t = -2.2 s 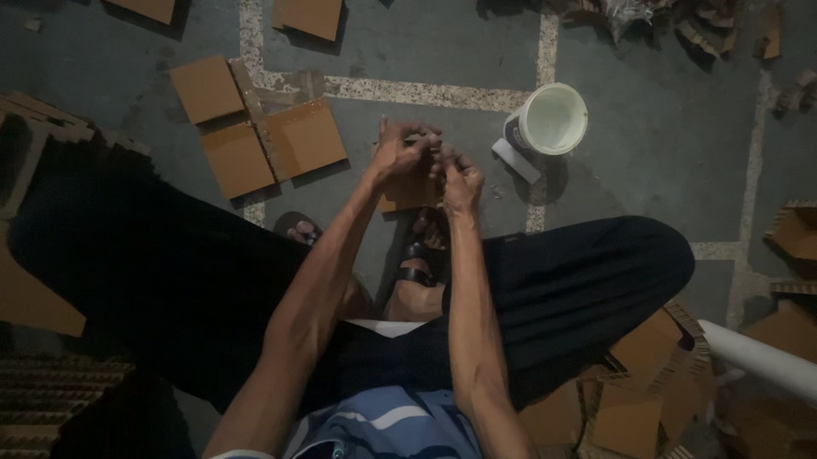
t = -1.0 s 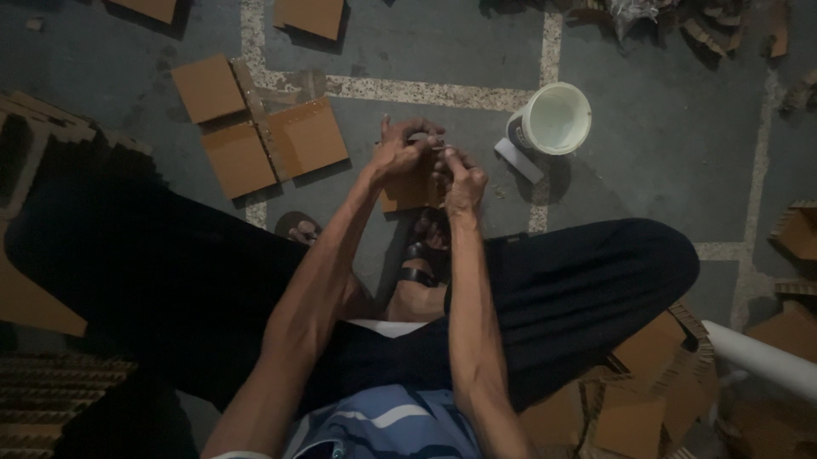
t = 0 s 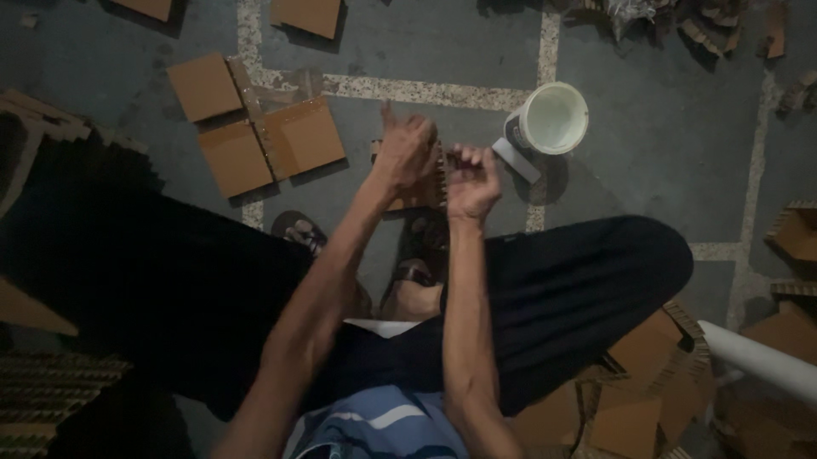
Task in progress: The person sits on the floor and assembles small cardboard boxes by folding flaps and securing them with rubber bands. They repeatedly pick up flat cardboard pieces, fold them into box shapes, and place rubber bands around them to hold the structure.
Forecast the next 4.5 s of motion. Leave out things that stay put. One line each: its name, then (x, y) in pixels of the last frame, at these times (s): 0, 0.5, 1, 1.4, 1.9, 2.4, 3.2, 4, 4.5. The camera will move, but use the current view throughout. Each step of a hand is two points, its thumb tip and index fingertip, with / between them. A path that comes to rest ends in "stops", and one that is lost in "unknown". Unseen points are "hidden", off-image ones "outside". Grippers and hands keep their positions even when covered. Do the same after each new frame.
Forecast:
folded brown honeycomb cardboard corner box: (410, 179) (405, 172) (405, 172) (403, 174) (418, 163) (420, 174) (380, 124) (374, 230) (374, 236)
thin yellow rubber band: (413, 164) (401, 170) (401, 168) (398, 178) hidden hidden hidden (401, 225) (402, 235)
left hand: (434, 146)/(428, 139) (350, 145)/(367, 121) (359, 149)/(365, 109) (369, 164)/(366, 143) (443, 161)/(409, 108) (438, 167)/(418, 125) (407, 158)/(394, 150) (353, 216)/(351, 177) (361, 220)/(352, 194)
right hand: (488, 155)/(477, 165) (442, 173)/(464, 136) (434, 178)/(457, 122) (427, 188)/(434, 152) (441, 199)/(451, 187) (444, 195)/(438, 196) (403, 185)/(410, 159) (548, 278)/(531, 133) (529, 279)/(510, 138)

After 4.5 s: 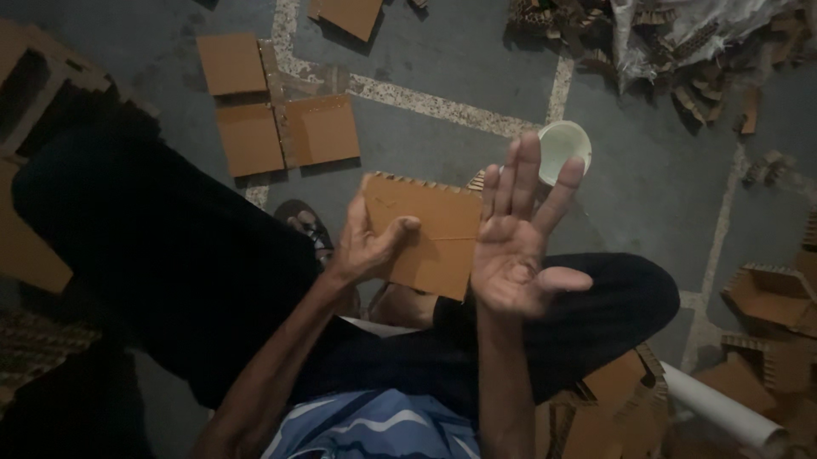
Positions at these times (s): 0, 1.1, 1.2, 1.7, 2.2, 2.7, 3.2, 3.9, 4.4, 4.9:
thin yellow rubber band: (447, 238) (447, 233) (447, 234) (446, 232) (438, 221) (440, 232) (447, 231) (456, 231) (450, 237) hidden
left hand: (415, 219)/(402, 193) (416, 217)/(398, 185) (415, 215)/(398, 183) (412, 210)/(400, 182) (397, 204)/(400, 184) (401, 210)/(400, 181) (409, 211)/(404, 187) (426, 211)/(413, 190) (419, 206)/(403, 183) (424, 202)/(406, 172)
right hand: (593, 284)/(579, 163) (576, 270)/(562, 158) (576, 271)/(562, 159) (586, 277)/(583, 164) (631, 290)/(615, 176) (550, 330)/(560, 209) (599, 307)/(594, 185) (613, 275)/(623, 154) (586, 290)/(605, 167) (588, 307)/(603, 183)

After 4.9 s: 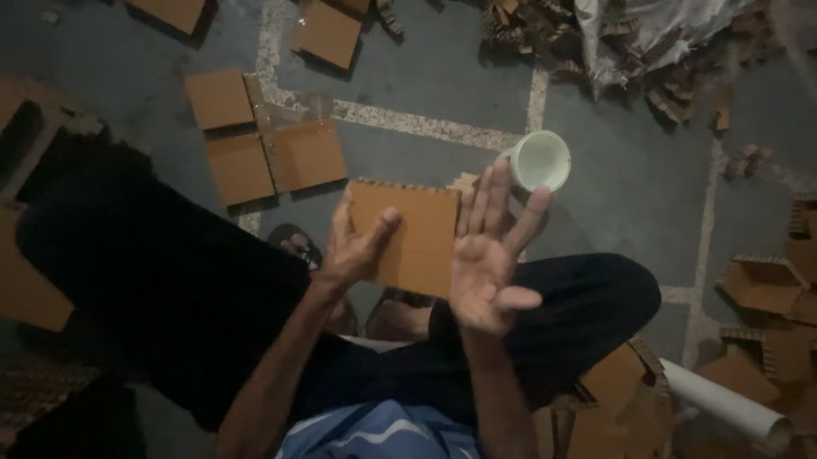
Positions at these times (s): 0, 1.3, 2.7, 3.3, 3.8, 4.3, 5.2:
folded brown honeycomb cardboard corner box: (405, 237) (425, 272) (412, 254) (421, 239) (418, 237) (411, 226) (452, 176)
thin yellow rubber band: hidden (434, 286) (429, 264) (430, 256) (424, 255) (417, 236) hidden
left hand: (399, 221)/(381, 194) (411, 244)/(411, 223) (398, 225)/(399, 211) (389, 217)/(389, 200) (377, 213)/(382, 199) (372, 204)/(383, 197) (414, 206)/(422, 201)
right hand: (548, 300)/(553, 186) (467, 268)/(467, 240) (444, 308)/(514, 219) (451, 342)/(526, 261) (437, 363)/(506, 285) (499, 348)/(562, 287) (486, 202)/(485, 219)

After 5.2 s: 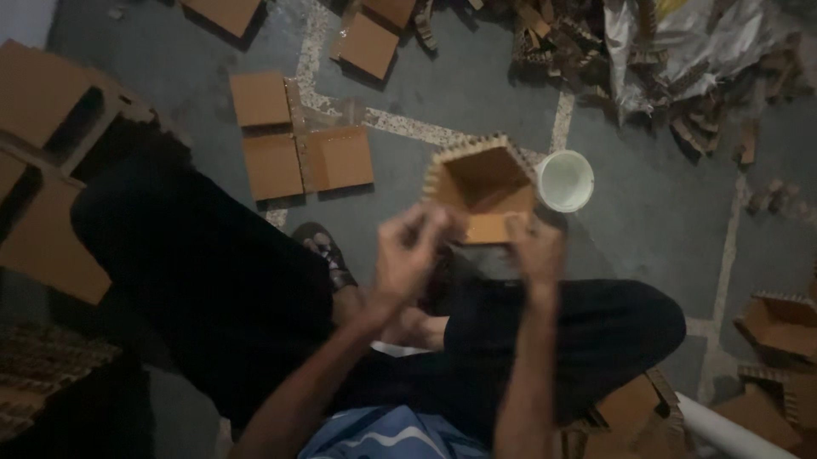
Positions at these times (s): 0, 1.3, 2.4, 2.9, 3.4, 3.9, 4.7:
folded brown honeycomb cardboard corner box: (377, 23) (470, 6) (448, 182) (439, 180) (434, 179) (437, 179) (443, 190)
left hand: (444, 217)/(452, 212) (448, 48)/outside (412, 209)/(417, 173) (407, 248)/(416, 213) (415, 179)/(413, 156) (431, 159)/(432, 151) (424, 186)/(456, 173)
right hand: (513, 218)/(510, 234) (638, 226)/(640, 214) (479, 215)/(512, 214) (458, 209)/(498, 194) (443, 215)/(470, 200) (443, 218)/(469, 204) (447, 210)/(468, 197)

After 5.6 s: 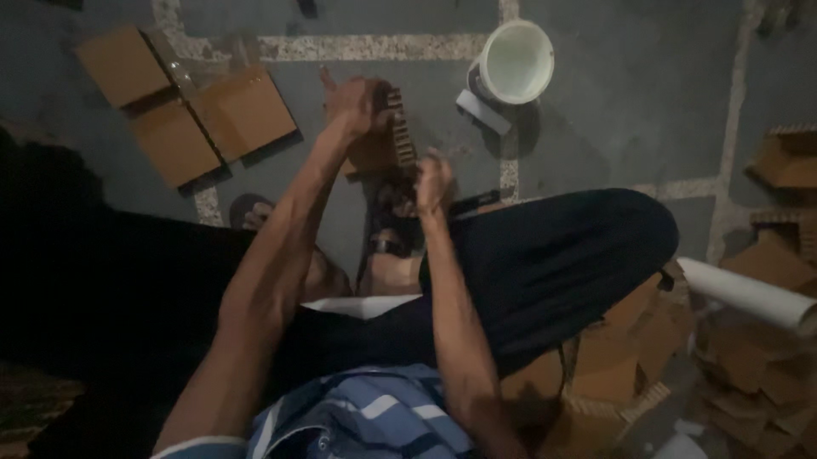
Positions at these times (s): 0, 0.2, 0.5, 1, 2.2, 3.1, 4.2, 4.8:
dark knife with blue handle: (472, 203) (472, 203) (469, 203) (448, 160) stops
right hand: (421, 164)/(429, 154) (452, 179)/(464, 173) (464, 193)/(481, 190) (461, 176)/(486, 170) (491, 143)/(493, 140) (492, 167)/(501, 167) (476, 150)/(478, 147) (454, 142)/(460, 140)

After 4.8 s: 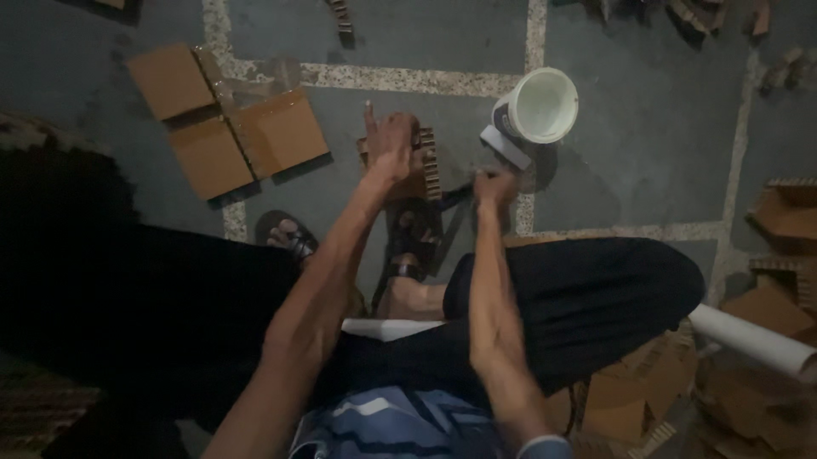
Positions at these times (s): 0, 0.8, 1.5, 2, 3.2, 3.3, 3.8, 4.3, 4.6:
folded brown honeycomb cardboard corner box: (402, 166) (388, 169) (388, 169) (388, 169) (393, 179) (396, 171) (397, 175) (420, 149) (421, 152)
thin yellow rubber band: hidden (424, 171) (415, 183) (381, 194) hidden hidden hidden hidden hidden
left hand: (417, 150)/(411, 126) (422, 173)/(422, 156) (402, 181)/(404, 175) (337, 187)/(331, 132) (418, 155)/(376, 98) (418, 150)/(377, 96) (421, 162)/(378, 97) (361, 163)/(344, 127) (408, 152)/(382, 99)
right hand: (477, 173)/(483, 171) (425, 174)/(425, 167) (454, 172)/(462, 166) (414, 193)/(445, 142) (397, 241)/(432, 184) (393, 247)/(432, 196) (402, 261)/(417, 231) (400, 212)/(419, 198) (405, 218)/(416, 204)

